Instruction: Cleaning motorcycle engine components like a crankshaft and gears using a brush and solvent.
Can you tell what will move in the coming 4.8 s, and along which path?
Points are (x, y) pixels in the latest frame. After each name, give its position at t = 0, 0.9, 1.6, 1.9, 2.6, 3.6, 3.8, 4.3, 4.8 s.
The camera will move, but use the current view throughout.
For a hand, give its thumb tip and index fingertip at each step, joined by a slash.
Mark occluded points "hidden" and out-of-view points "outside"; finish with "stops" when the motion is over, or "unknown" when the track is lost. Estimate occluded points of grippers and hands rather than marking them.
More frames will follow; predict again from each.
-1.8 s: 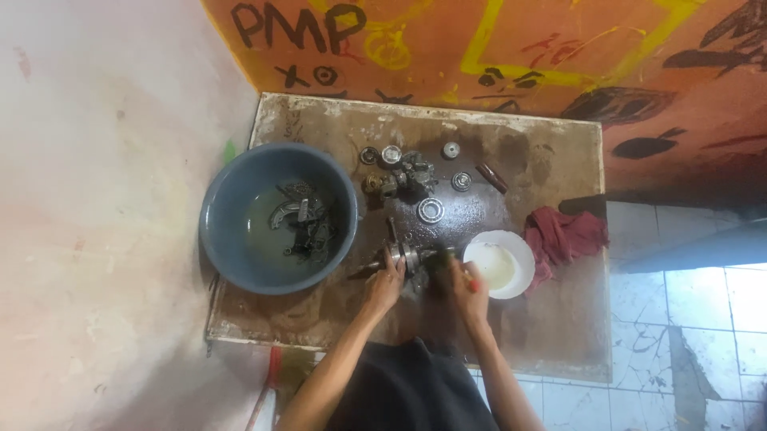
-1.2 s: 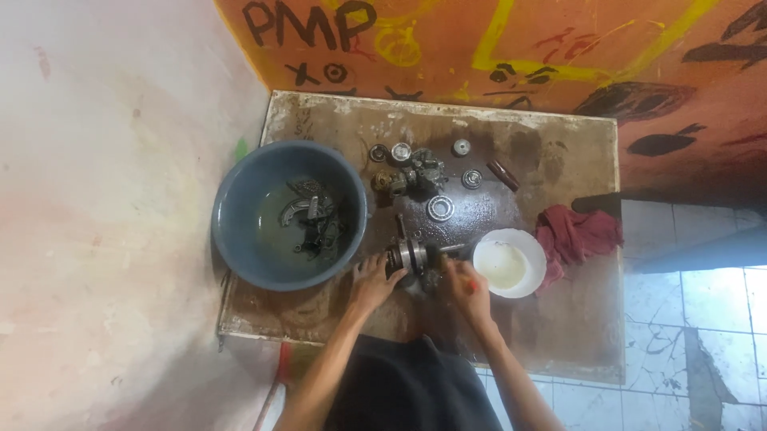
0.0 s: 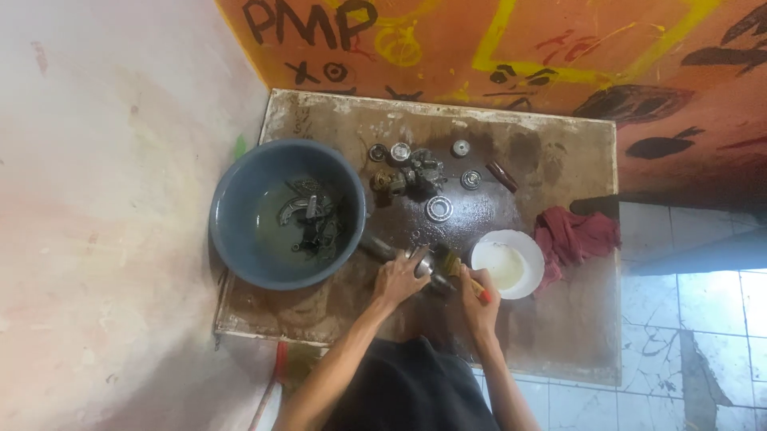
steel crankshaft: (416, 263) (414, 261) (413, 256) (412, 252) (413, 236) (412, 208) (411, 193) (418, 186) (410, 185)
paintbrush with red-tipped handle: (461, 273) (470, 278) (458, 273) (450, 275) (442, 281) (445, 273) (450, 273) (463, 277) (497, 286)
left hand: (427, 275)/(427, 243) (424, 278)/(405, 241) (423, 274)/(400, 238) (426, 276)/(398, 236) (423, 248)/(409, 230) (423, 227)/(397, 202) (421, 208)/(394, 187) (421, 208)/(399, 182) (289, 209)/(280, 185)
right hand: (464, 270)/(465, 276) (466, 272)/(466, 273) (461, 273)/(459, 271) (446, 271)/(447, 270) (443, 277)/(446, 286) (448, 267)/(450, 278) (454, 267)/(454, 278) (469, 274)/(469, 285) (511, 285)/(508, 292)

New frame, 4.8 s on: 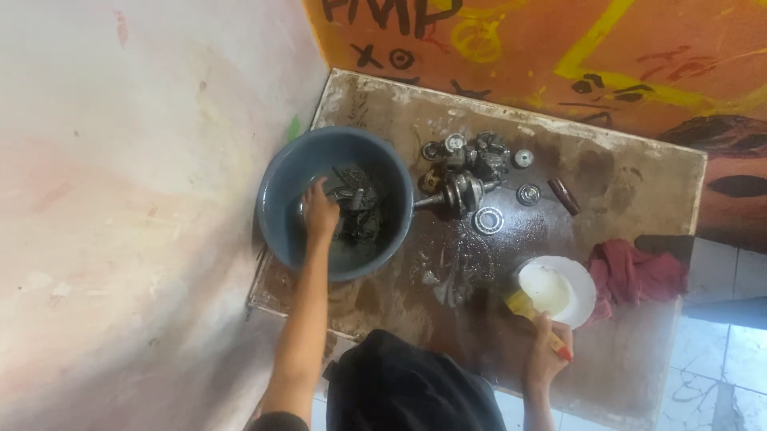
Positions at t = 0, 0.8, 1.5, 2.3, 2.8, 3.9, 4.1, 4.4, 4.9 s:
paintbrush with red-tipped handle: (531, 314) (564, 310) (544, 302) (529, 298) (529, 293) (499, 320) (529, 292) (531, 291) (521, 289)
curved metal brake shoe: (339, 194) (329, 216) (349, 241) (457, 233) (463, 236) (482, 241) (473, 227) (468, 232) (477, 253)
left hand: (328, 200)/(322, 174) (336, 227)/(321, 235) (335, 224)/(357, 221) (457, 246)/(471, 246) (462, 245)/(478, 242) (474, 235)/(486, 226) (477, 242)/(483, 225) (454, 231)/(473, 208) (459, 240)/(491, 224)
right hand: (547, 317)/(541, 322) (575, 312)/(576, 319) (570, 305)/(559, 308) (566, 309)/(552, 309) (553, 311)/(546, 310) (523, 348)/(526, 342) (554, 314)/(551, 318) (556, 312)/(556, 317) (543, 311)/(549, 315)

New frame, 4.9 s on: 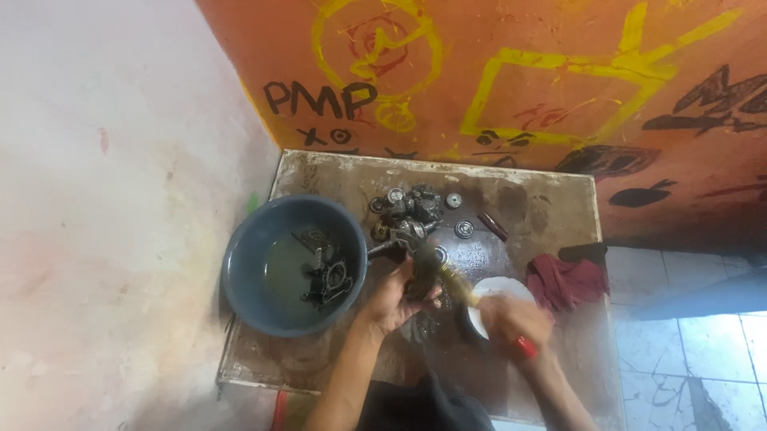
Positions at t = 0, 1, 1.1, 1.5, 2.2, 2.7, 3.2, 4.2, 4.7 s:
paintbrush with red-tipped handle: (463, 291) (470, 287) (477, 280) (473, 290) (468, 302) (471, 290) (455, 326) (474, 286) (451, 306)
curved metal brake shoe: (419, 263) (434, 282) (432, 282) (449, 305) (428, 258) (419, 265) (423, 269) (420, 270) (433, 257)
left hand: (408, 259)/(434, 245) (425, 271)/(448, 273) (427, 272)/(444, 271) (444, 283)/(454, 286) (421, 260)/(442, 259) (414, 264)/(432, 253) (420, 267)/(431, 253) (415, 262)/(426, 255) (408, 255)/(428, 242)
right hand: (483, 306)/(487, 307) (490, 307)/(492, 316) (501, 296)/(499, 304) (511, 302)/(501, 309) (499, 320)/(494, 320) (497, 307)/(485, 306) (502, 304)/(493, 308) (498, 308)/(495, 309) (482, 320)/(490, 330)

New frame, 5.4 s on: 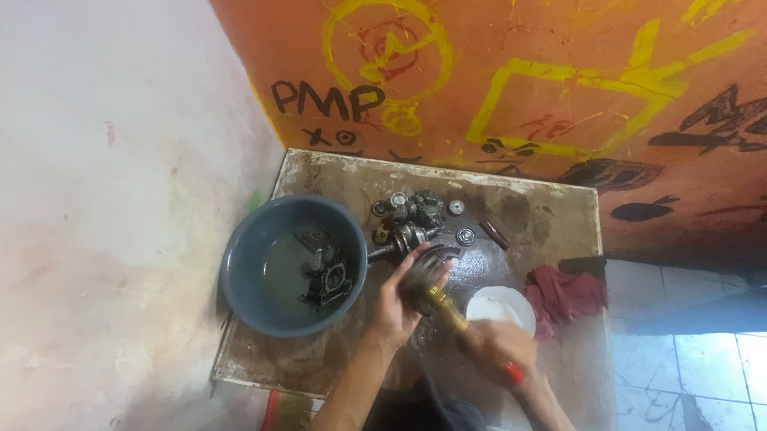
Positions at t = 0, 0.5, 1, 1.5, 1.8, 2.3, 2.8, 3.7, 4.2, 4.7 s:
paintbrush with red-tipped handle: (448, 310) (472, 295) (469, 303) (441, 330) (441, 321) (483, 286) (448, 330) (453, 329) (475, 315) (494, 317)
curved metal brake shoe: (431, 261) (427, 272) (429, 267) (433, 275) (418, 270) (416, 273) (423, 272) (429, 283) (421, 296) (418, 300)
left hand: (408, 259)/(426, 244) (418, 263)/(429, 249) (413, 262)/(430, 247) (410, 273)/(433, 266) (408, 273)/(426, 258) (414, 285)/(410, 259) (423, 296)/(423, 272) (426, 312)/(426, 291) (438, 314)/(410, 280) (407, 289)/(415, 262)
right hand: (468, 333)/(482, 346) (494, 314)/(491, 317) (496, 326)/(494, 335) (467, 351)/(472, 358) (503, 318)/(490, 318) (505, 307)/(497, 308) (469, 354)/(482, 359) (486, 350)/(482, 344) (507, 362)/(503, 364) (525, 335)/(508, 339)

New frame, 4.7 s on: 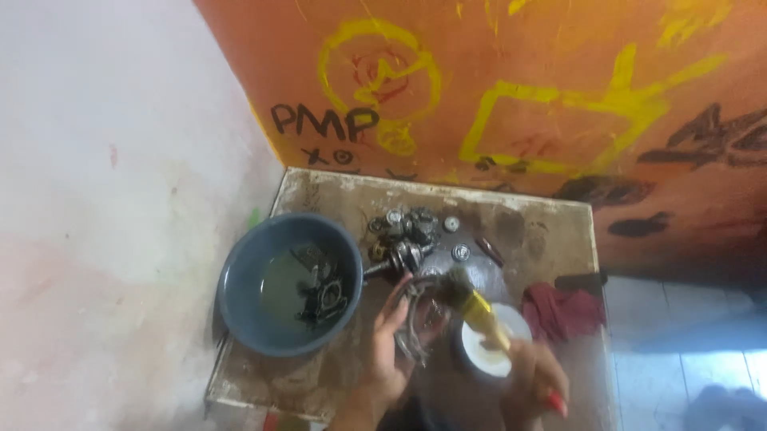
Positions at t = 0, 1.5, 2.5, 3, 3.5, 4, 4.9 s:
paintbrush with red-tipped handle: (489, 326) (456, 346) (488, 324) (464, 351) (453, 344) (463, 331) (484, 306)
curved metal brake shoe: (413, 309) (426, 305) (417, 302) (427, 296) (429, 281) (420, 286) (421, 282)
left hand: (401, 297)/(411, 271) (409, 296)/(449, 294) (404, 287)/(439, 284) (409, 286)/(437, 277) (412, 278)/(434, 269) (418, 271)/(439, 263) (434, 300)/(427, 257)
right hand: (519, 344)/(503, 348) (519, 346)/(510, 347) (519, 355)/(527, 342) (496, 388)/(490, 373) (516, 338)/(510, 341) unknown

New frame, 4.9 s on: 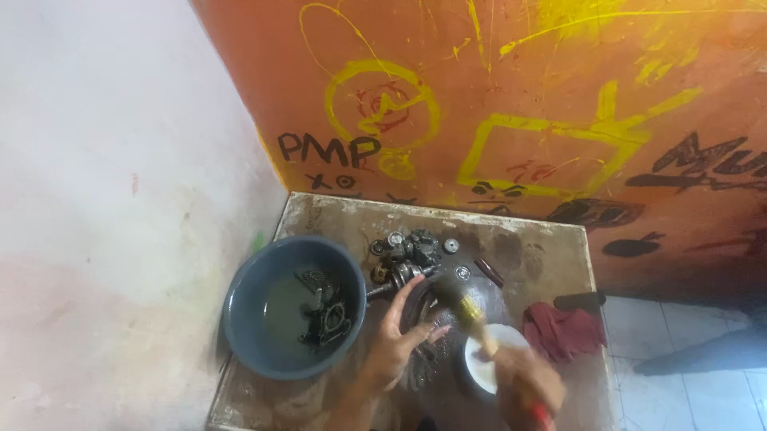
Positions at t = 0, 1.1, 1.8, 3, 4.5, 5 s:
paintbrush with red-tipped handle: (478, 329) (510, 305) (494, 340) (494, 337) hidden hidden
curved metal brake shoe: (416, 306) (428, 300) (428, 298) (422, 304) (371, 248) (377, 251)
left hand: (429, 323)/(421, 281) (439, 316)/(436, 285) (421, 300)/(436, 281) (426, 312)/(424, 289) (375, 251)/(369, 236) (323, 280)/(318, 272)
right hand: (500, 360)/(497, 362) (527, 345)/(519, 348) (535, 362)/(514, 365) (520, 350)/(510, 357) unknown

